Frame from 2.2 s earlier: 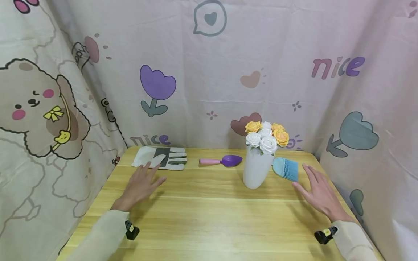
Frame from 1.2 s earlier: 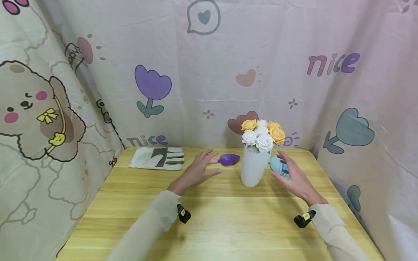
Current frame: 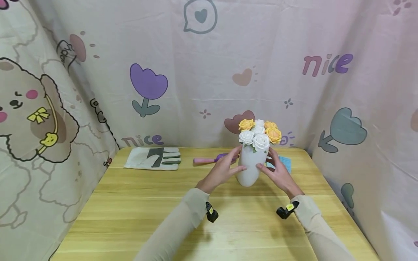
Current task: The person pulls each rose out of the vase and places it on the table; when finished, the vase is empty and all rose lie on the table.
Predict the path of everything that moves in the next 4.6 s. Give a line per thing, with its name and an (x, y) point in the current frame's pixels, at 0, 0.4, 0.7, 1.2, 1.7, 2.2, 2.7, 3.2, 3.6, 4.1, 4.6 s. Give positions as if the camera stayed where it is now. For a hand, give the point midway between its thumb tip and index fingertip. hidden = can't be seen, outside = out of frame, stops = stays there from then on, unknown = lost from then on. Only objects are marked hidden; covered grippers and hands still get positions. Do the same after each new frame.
white vase: (251, 167) (250, 168) (247, 173) (239, 183) (234, 189) stops
yellow rose: (246, 125) (245, 126) (242, 130) (232, 139) (226, 143) (226, 143) (227, 142) (230, 140) (224, 133) (221, 122) (212, 106)
white rose: (246, 137) (244, 138) (242, 143) (232, 153) (226, 159) stops
white rose: (261, 143) (259, 145) (257, 149) (248, 159) (243, 165) stops
white rose: (259, 130) (257, 132) (254, 136) (245, 146) (239, 151) stops
yellow rose: (270, 126) (269, 127) (267, 131) (258, 140) (253, 144) stops
left hand: (242, 157) (241, 157) (239, 161) (229, 172) (222, 176) (220, 156) (222, 149) (223, 146) (223, 136) (218, 131) (216, 122)
right hand: (260, 155) (259, 156) (256, 160) (248, 170) (243, 176) stops

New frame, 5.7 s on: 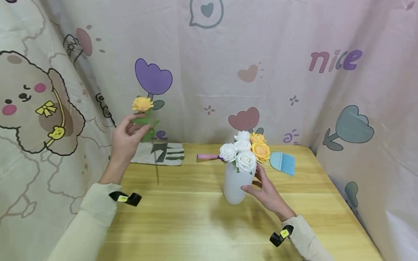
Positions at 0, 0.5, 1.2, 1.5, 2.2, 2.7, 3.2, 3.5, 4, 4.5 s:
yellow rose: (142, 104) (127, 148) (124, 173) stops
white rose: (228, 152) (228, 152) (228, 152) (228, 152) (228, 152) (228, 152) (228, 152) (228, 152) (220, 129) (217, 120)
left hand: (143, 120) (118, 159) (114, 185) (113, 184) (123, 171) (184, 166) (227, 160) (229, 156) (222, 132) (221, 127)

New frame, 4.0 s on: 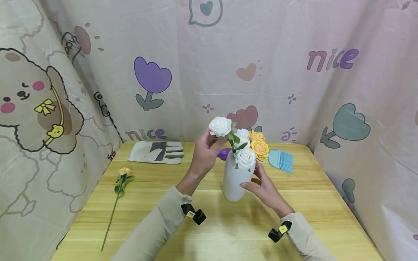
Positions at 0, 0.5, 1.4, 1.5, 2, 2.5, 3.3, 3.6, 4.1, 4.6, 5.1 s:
white rose: (220, 127) (217, 118) (151, 73) (145, 78) (138, 123) (148, 162) (155, 168) stops
left hand: (222, 130) (221, 125) (165, 90) (157, 95) (138, 138) (143, 175) (146, 182) (145, 177) (176, 160) (224, 163) (237, 163)

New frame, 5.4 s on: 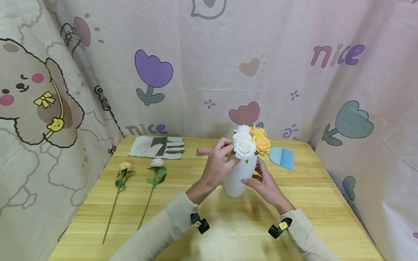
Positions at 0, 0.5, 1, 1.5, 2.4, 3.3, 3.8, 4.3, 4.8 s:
white rose: (245, 148) (241, 136) (230, 119) (210, 93) (183, 133) (181, 163) stops
left hand: (238, 154) (235, 139) (231, 128) (214, 109) (177, 147) (176, 179) (173, 173) (208, 157) (233, 157)

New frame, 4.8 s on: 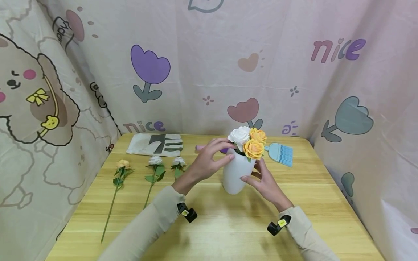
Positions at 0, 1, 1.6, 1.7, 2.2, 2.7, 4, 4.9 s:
white rose: (238, 136) (231, 105) (221, 96) (218, 92) (186, 60) (186, 98) (209, 160) (207, 158)
left hand: (232, 154) (232, 127) (227, 121) (224, 117) (194, 89) (185, 120) (204, 172) (228, 160)

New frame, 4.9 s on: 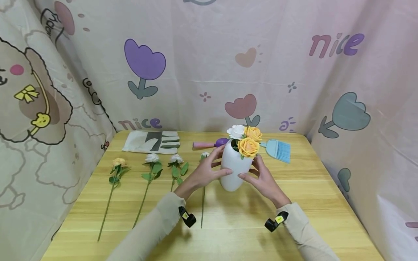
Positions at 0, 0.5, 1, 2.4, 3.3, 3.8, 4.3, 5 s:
yellow rose: (253, 134) (249, 135) (247, 133) (267, 106) (293, 82) (312, 70) (343, 60) (271, 136)
right hand: (241, 161) (239, 160) (249, 148) (262, 110) (274, 101) (289, 90) (319, 91) (267, 155)

